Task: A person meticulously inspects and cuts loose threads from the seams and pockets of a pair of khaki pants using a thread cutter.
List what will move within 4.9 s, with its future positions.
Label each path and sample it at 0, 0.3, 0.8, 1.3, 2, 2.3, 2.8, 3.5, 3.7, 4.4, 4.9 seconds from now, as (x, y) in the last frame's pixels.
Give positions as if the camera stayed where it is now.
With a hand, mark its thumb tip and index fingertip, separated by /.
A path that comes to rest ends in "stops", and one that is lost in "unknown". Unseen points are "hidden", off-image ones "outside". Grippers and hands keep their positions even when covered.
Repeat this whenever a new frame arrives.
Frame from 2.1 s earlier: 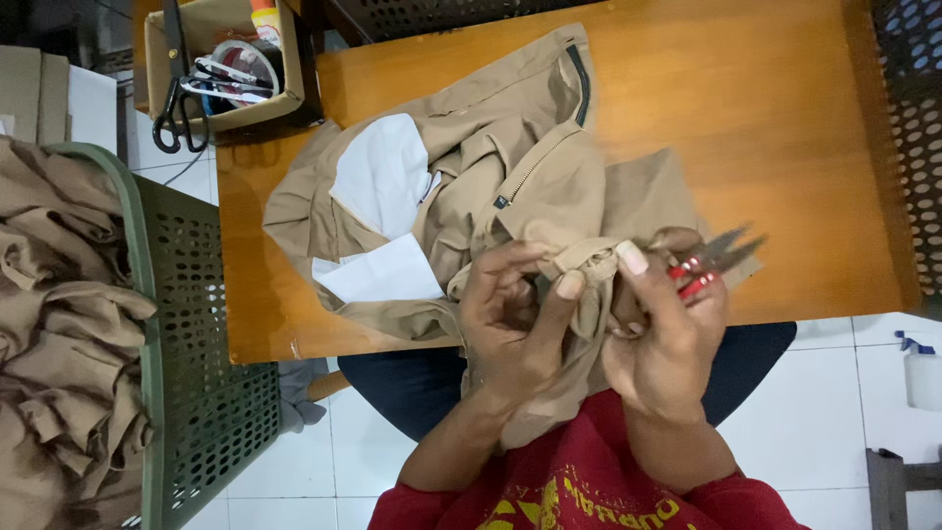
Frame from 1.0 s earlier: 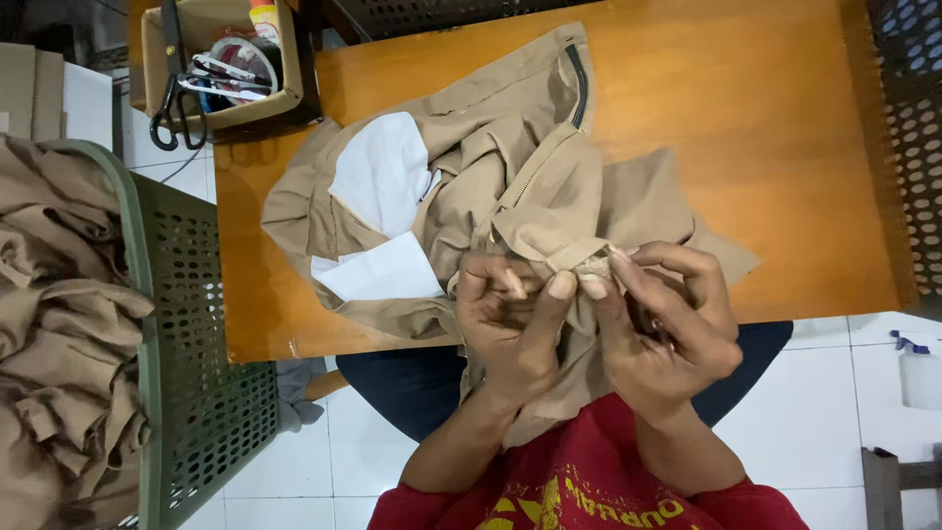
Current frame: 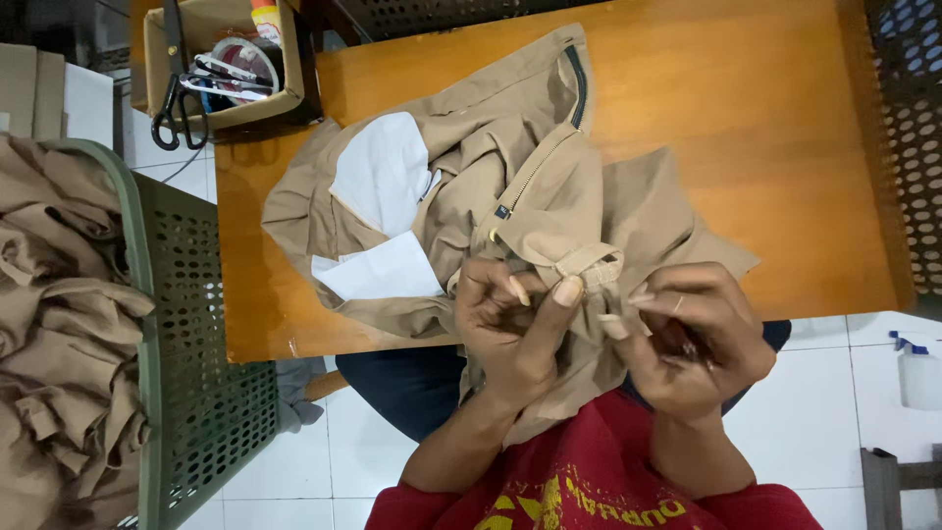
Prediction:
red thread cutter: (686, 347) (680, 342) (679, 351) (642, 376) (690, 344) (642, 337) (630, 314) (618, 307) stops
left hand: (569, 286)/(519, 301) (567, 287)/(518, 302) (558, 288)/(524, 291) (569, 287)/(559, 250) (563, 289)/(548, 248) stops
right hand: (608, 314)/(645, 300) (616, 307)/(635, 292) (609, 306)/(634, 301) (594, 301)/(600, 301) (647, 295)/(656, 294) (623, 329)/(634, 303) (622, 298)/(632, 295) (620, 291)/(618, 293) stops

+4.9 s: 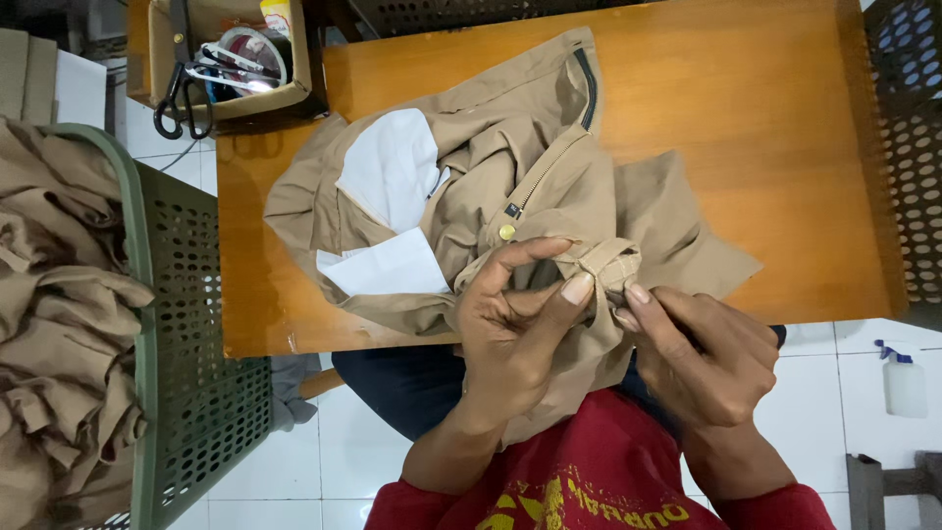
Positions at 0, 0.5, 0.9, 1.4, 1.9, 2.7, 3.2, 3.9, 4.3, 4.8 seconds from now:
red thread cutter: (630, 309) (640, 312) (660, 306) (638, 293) (634, 288) (632, 292) (636, 291) (632, 286) (634, 289) (674, 317)
left hand: (581, 287)/(567, 248) (579, 284)/(566, 246) (580, 287)/(566, 245) (582, 295)/(564, 266) (584, 300)/(570, 275) (582, 297)/(560, 273) (584, 300)/(562, 275) (579, 294)/(553, 286) (586, 292)/(555, 282) (573, 283)/(545, 263)
right hand: (633, 290)/(634, 295) (643, 307)/(648, 301) (658, 298)/(665, 288) (644, 294)/(644, 280) (644, 292)/(649, 279) (641, 290)/(640, 282) (643, 294)/(649, 281) (637, 290)/(643, 277) (637, 284)/(641, 275) (626, 314)/(662, 266)

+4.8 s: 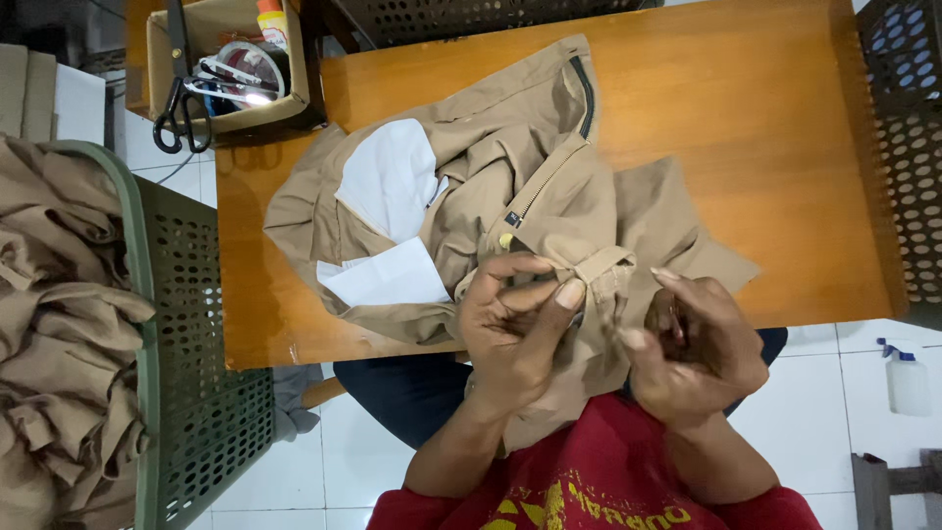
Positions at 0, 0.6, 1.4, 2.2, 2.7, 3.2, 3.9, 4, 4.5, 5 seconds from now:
red thread cutter: (674, 325) (683, 323) (620, 348) (673, 333) (695, 326) (649, 341) (661, 351) (660, 348) (672, 356) (687, 351)
left hand: (573, 292)/(544, 273) (569, 290)/(552, 261) (566, 267)/(569, 261) (566, 306)/(548, 240) (569, 321)/(533, 263) (551, 297)/(547, 277) (560, 304)/(560, 287) (560, 304)/(561, 280) (573, 317)/(556, 281) (581, 332)/(557, 321)
right hand: (627, 322)/(661, 274) (631, 279)/(632, 277) (592, 309)/(570, 287) (612, 310)/(609, 302) (652, 323)/(673, 333) (585, 294)/(589, 290) (600, 307)/(595, 311) (601, 304)/(595, 305) (601, 325)/(618, 311) (619, 318)/(613, 321)

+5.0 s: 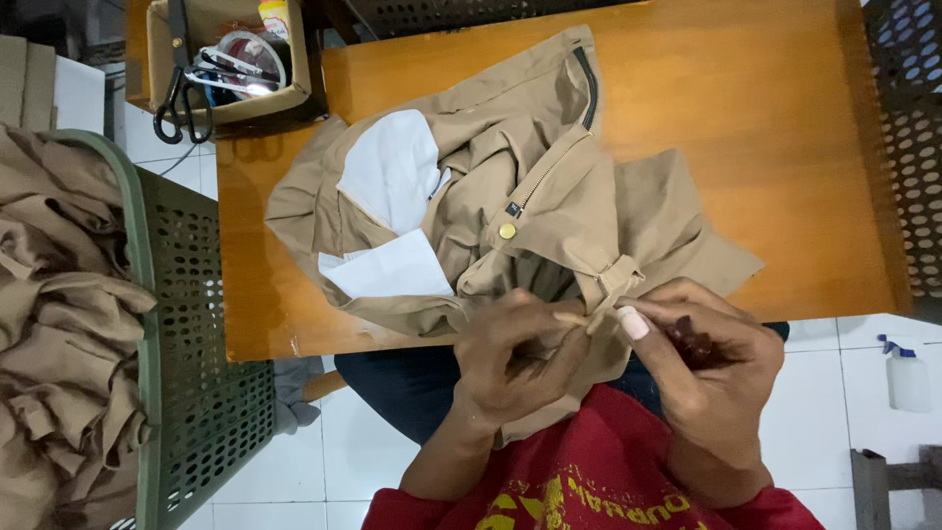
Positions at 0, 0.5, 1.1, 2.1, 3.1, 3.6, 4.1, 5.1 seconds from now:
red thread cutter: (692, 343) (700, 331) (700, 326) (651, 318) (646, 313) (654, 319) (624, 304) (628, 308)
left hand: (586, 324)/(561, 312) (599, 331)/(597, 335) (600, 329)/(595, 336) (586, 311)/(542, 311) (587, 303)/(546, 305) (587, 300)/(542, 301) (581, 300)/(551, 296) (569, 293)/(548, 303)
right hand: (623, 309)/(617, 313) (633, 306)/(649, 347) (637, 306)/(645, 332) (621, 306)/(642, 284) (612, 301)/(640, 283) (628, 308)/(647, 283) (619, 298)/(621, 291) (619, 295)/(628, 286)

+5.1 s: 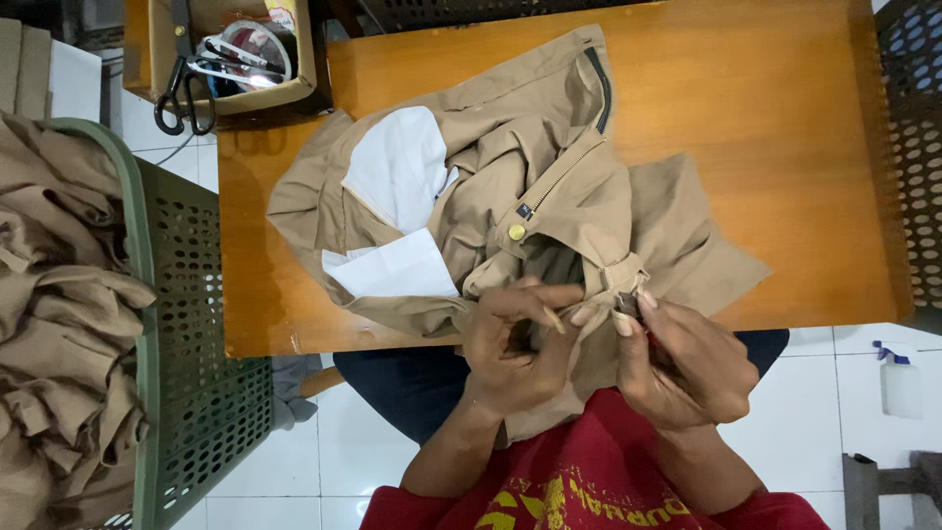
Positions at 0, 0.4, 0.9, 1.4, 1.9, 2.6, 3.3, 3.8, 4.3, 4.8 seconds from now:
khaki pants: (518, 221) (517, 222) (516, 223) (518, 223) (513, 225) (513, 222) (517, 223) (520, 226) (526, 235) (534, 235)
red thread cutter: (639, 317) (634, 314) (659, 337) (626, 319) (666, 375) (657, 261) (691, 276) (713, 291) (723, 355) (728, 380)
left hand: (582, 302)/(561, 311) (584, 302)/(561, 315) (575, 306)/(551, 304) (570, 299)/(561, 297) (558, 297)/(537, 273) (580, 286)/(602, 302) (616, 313)/(600, 300) (546, 296)/(592, 291) (625, 350)/(609, 344) (597, 333)/(624, 321)
right hand: (630, 303)/(639, 295) (625, 303)/(636, 299) (637, 329)/(656, 304) (596, 289)/(607, 280) (607, 383)/(617, 398) (592, 249)/(624, 264) (627, 252)/(626, 275) (645, 257)/(643, 307) (647, 336)/(646, 289) (681, 298)/(704, 317)

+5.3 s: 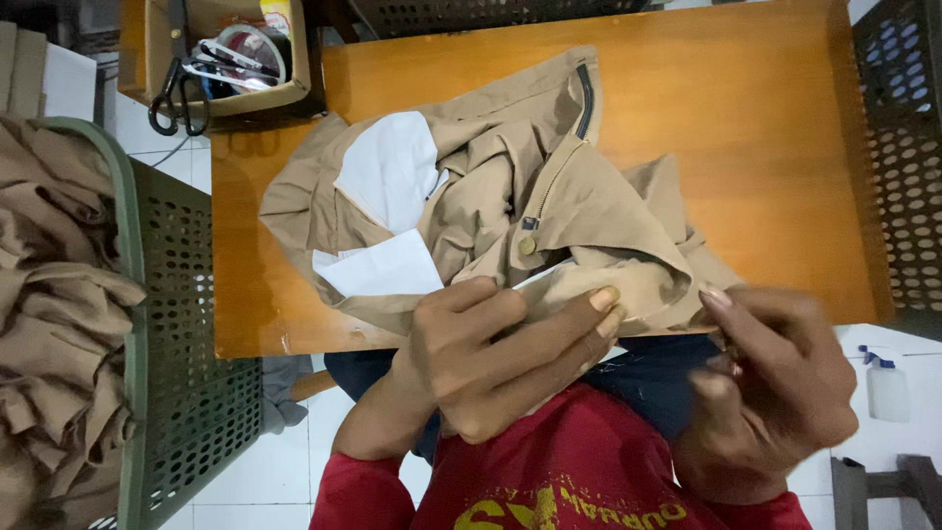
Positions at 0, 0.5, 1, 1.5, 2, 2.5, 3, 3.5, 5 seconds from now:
red thread cutter: (726, 358) (671, 335) (666, 335) (662, 329) (658, 326) (664, 325) (656, 322) (656, 323) (726, 397)
left hand: (607, 337)/(612, 324) (600, 341)/(632, 328) (601, 346)/(626, 332) (596, 346)/(626, 326) (600, 340)/(625, 323) (616, 335)/(618, 327) (620, 331)/(613, 314) (617, 332)/(611, 315) (549, 282)/(546, 280)
right hand: (704, 347)/(711, 297) (672, 331)/(685, 313) (676, 334)/(677, 321) (670, 332)/(677, 316) (666, 323)/(672, 312) (668, 317)/(669, 313) (661, 321)/(669, 313) (662, 316)/(667, 318) (648, 449)/(704, 414)

